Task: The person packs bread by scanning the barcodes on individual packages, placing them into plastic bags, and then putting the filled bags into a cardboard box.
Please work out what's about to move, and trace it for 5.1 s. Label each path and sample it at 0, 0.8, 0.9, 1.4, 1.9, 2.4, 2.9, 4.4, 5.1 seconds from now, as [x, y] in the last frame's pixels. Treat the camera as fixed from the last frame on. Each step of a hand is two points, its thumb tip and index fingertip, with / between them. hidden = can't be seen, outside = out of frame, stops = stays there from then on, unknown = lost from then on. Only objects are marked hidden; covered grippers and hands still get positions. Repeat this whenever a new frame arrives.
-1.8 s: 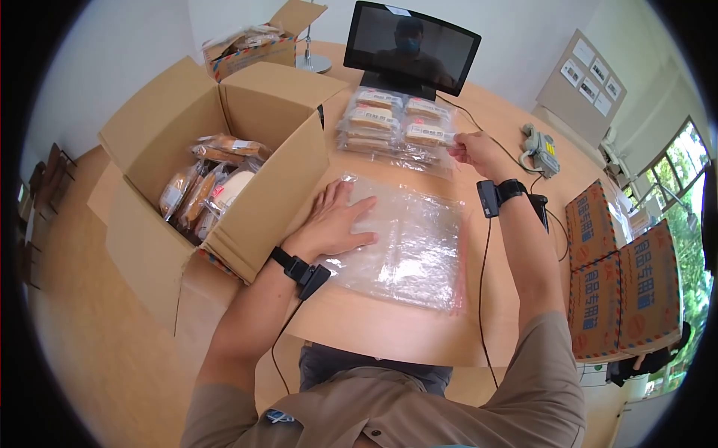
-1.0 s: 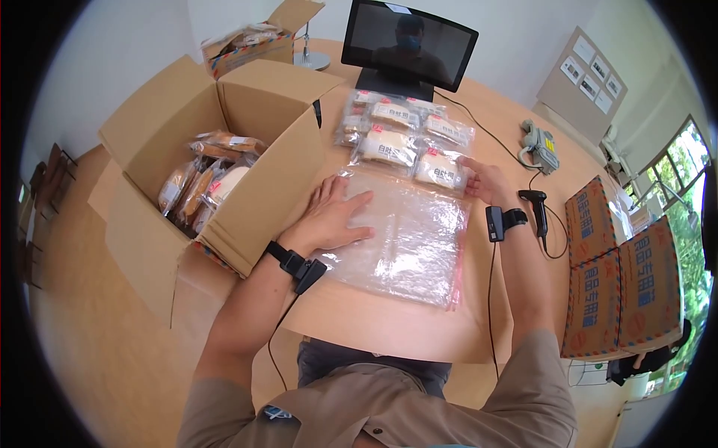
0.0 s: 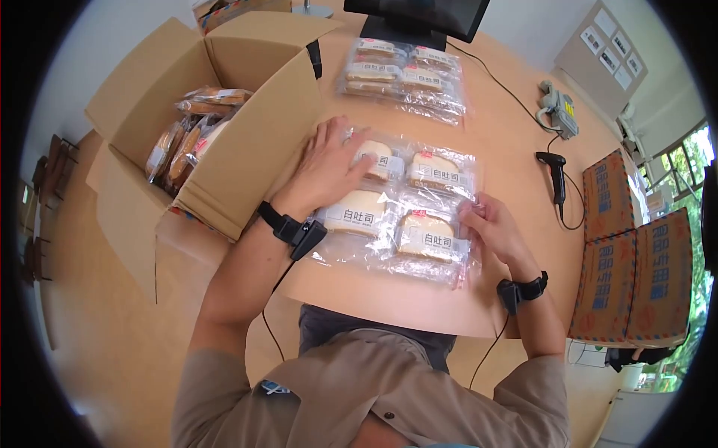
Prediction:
wrapped white toast slice: [435, 171] [429, 181] [429, 181] [430, 180] [493, 176] [213, 67] [196, 157] [182, 171] [182, 171]
wrapped white toast slice: [430, 237] [422, 246] [425, 242] [425, 242] [425, 242] [425, 242] [425, 242] [428, 237] [275, 61]
wrapped white toast slice: [374, 160] [361, 169] [368, 166] stops
left hand: [366, 163]/[366, 132] [342, 141]/[349, 119] [361, 156]/[364, 126] [375, 194]/[380, 147] [378, 193]/[379, 145] [376, 195]/[376, 145] [374, 185]/[365, 144] [374, 188]/[373, 140] [374, 188]/[372, 138]
right hand: [462, 215]/[459, 207] [463, 220]/[458, 214] [477, 211]/[474, 211] [471, 191]/[468, 198] [523, 165]/[520, 167] [246, 30]/[264, 23] [218, 107]/[223, 86] [463, 223]/[447, 213] [341, 8]/[329, 13]

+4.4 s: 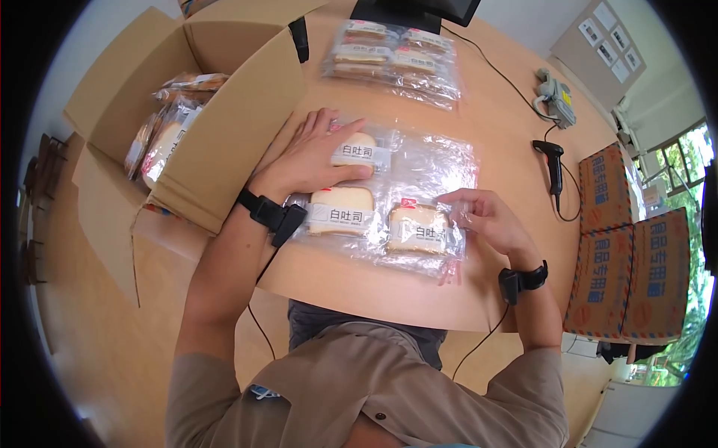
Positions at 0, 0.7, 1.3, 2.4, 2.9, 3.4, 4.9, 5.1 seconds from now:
clear plastic zip bag: [389, 193] [390, 187] [392, 210] [387, 195] [387, 194] [389, 195] [389, 211] [387, 188]
wrapped white toast slice: [420, 228] [245, 39] [157, 132] [158, 132] [158, 132] [158, 132] hidden hidden
wrapped white toast slice: [357, 151] [357, 151] [357, 151] [357, 151] [357, 151] [359, 155] [159, 138] [154, 141]
right hand: [457, 214]/[440, 202] outside [189, 84]/[189, 70] [434, 185]/[410, 170] [403, 172]/[398, 174] [390, 170]/[391, 183] [199, 75]/[206, 63] [314, 52]/[314, 48]

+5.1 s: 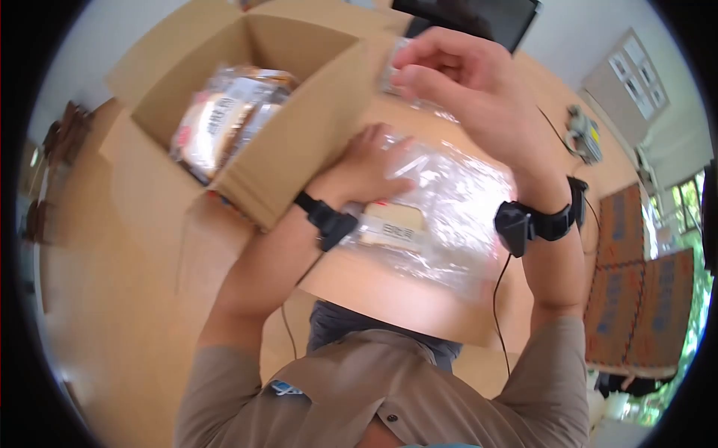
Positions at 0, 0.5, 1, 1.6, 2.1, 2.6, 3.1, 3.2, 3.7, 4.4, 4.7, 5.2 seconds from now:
clear plastic zip bag: [432, 207] [438, 215] [435, 215] [436, 213] [435, 212] [431, 213] [434, 212] [430, 220] [429, 233] [424, 216] [428, 208] [438, 218]
wrapped white toast slice: [393, 226] [393, 226] [393, 226] [393, 226] [403, 226] [526, 211] [314, 68] [240, 95] [191, 123] [238, 87] stops
left hand: [408, 187]/[412, 143] [406, 179]/[409, 140] [407, 178]/[408, 141] [408, 178]/[408, 141] [407, 177]/[408, 140] [394, 163]/[414, 141] [396, 172]/[406, 153] [402, 175]/[409, 151] [406, 188]/[408, 141] [400, 181]/[409, 134] [390, 172]/[407, 152] [390, 196]/[408, 152]
right hand: [409, 78]/[405, 72] [517, 216]/[509, 218] [505, 218]/[488, 212] [458, 228]/[444, 210] [448, 215]/[452, 228] [568, 199]/[566, 207] [399, 30]/[409, 56] [289, 53]/[298, 61] [226, 168]/[189, 114] [274, 92]/[259, 56] [346, 62]/[332, 19] [502, 221]/[524, 193]

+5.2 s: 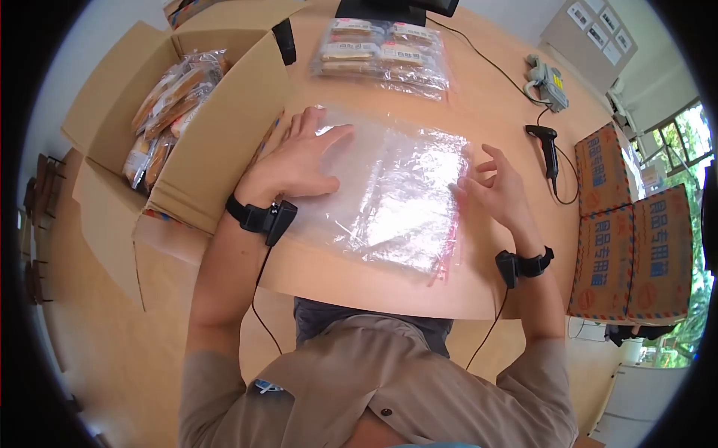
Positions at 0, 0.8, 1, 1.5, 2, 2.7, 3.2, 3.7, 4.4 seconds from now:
clear plastic zip bag: [384, 193] [387, 180] [387, 177] [386, 182] [378, 182] [383, 183] [380, 200] hidden hidden
clear plastic zip bag: [379, 50] [379, 50] [379, 50] [379, 47] [385, 57] [400, 61] [411, 113] [382, 183] [388, 188]
wrapped white toast slice: [411, 32] [411, 32] [411, 32] [410, 31] [423, 45] [431, 51] [457, 114] [432, 170] [439, 168]
wrapped white toast slice: [404, 55] [404, 55] [404, 55] [404, 54] [410, 64] [411, 71] [437, 142] [410, 216] [418, 226]
wrapped white toast slice: [353, 27] [353, 27] [353, 27] [351, 26] [360, 31] [377, 36] [399, 80] [357, 141] [359, 152]
wrapped white toast slice: [349, 50] [349, 50] [349, 50] [346, 49] [352, 58] [352, 63] [375, 115] [340, 199] [341, 208]
left hand: [333, 178]/[344, 130] [344, 155]/[341, 112] [337, 155]/[351, 122] [337, 173]/[359, 146] [343, 187]/[358, 146] [343, 186]/[351, 130] [362, 173]/[326, 83] [359, 154]/[349, 108] [358, 179]/[360, 126]
right hand: [462, 183]/[483, 150] [450, 173]/[475, 133] [468, 161]/[483, 129] [441, 68]/[454, 76] [452, 65]/[451, 69] [461, 59]/[455, 57] [470, 161]/[467, 136] [450, 232]/[445, 188] [444, 200]/[461, 159]

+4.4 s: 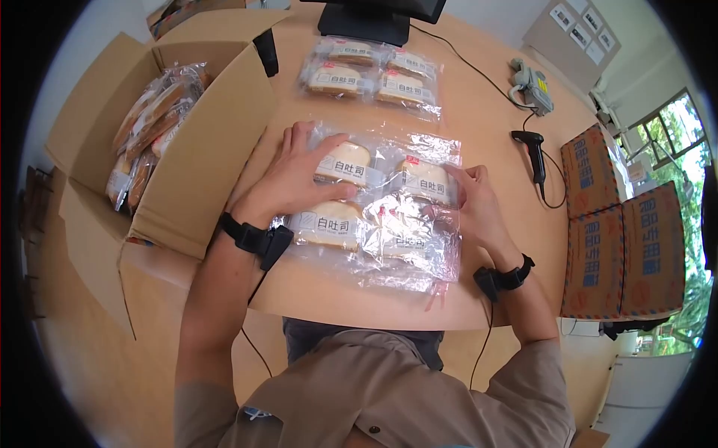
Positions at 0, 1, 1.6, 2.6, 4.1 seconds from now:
clear plastic zip bag: [376, 202] [362, 210] [363, 219] [379, 208] [370, 198]
wrapped white toast slice: [426, 180] [129, 121] [127, 176] [142, 175] [142, 175]
wrapped white toast slice: [406, 234] [406, 234] [406, 234] [405, 237] [200, 33]
left hand: [345, 194]/[345, 140] [347, 198]/[337, 141] [342, 199]/[332, 157] [343, 194]/[345, 142] [347, 196]/[344, 139]
right hand: [432, 212]/[448, 169] [173, 123]/[174, 53] [151, 166]/[132, 114] [444, 222]/[445, 208] outside

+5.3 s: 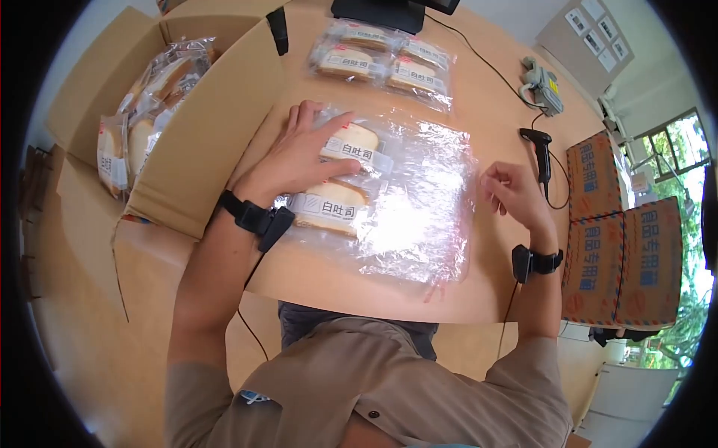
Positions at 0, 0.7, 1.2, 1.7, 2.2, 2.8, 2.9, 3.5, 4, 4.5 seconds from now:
wrapped white toast slice: [352, 146] [352, 146] [353, 146] [512, 161] [183, 22] [201, 42] [199, 46] [209, 42] stops
left hand: [349, 167]/[350, 119] [349, 154]/[350, 116] [349, 152]/[349, 114] [341, 154]/[347, 119] [335, 152]/[347, 118] stops
right hand: [483, 179]/[485, 187] [398, 165]/[396, 148] [379, 154]/[379, 164] [544, 161]/[535, 151] outside [211, 3]/outside [211, 15]/[210, 10] [475, 138]/[469, 140] [424, 214]/[415, 191] [384, 207]/[383, 203]

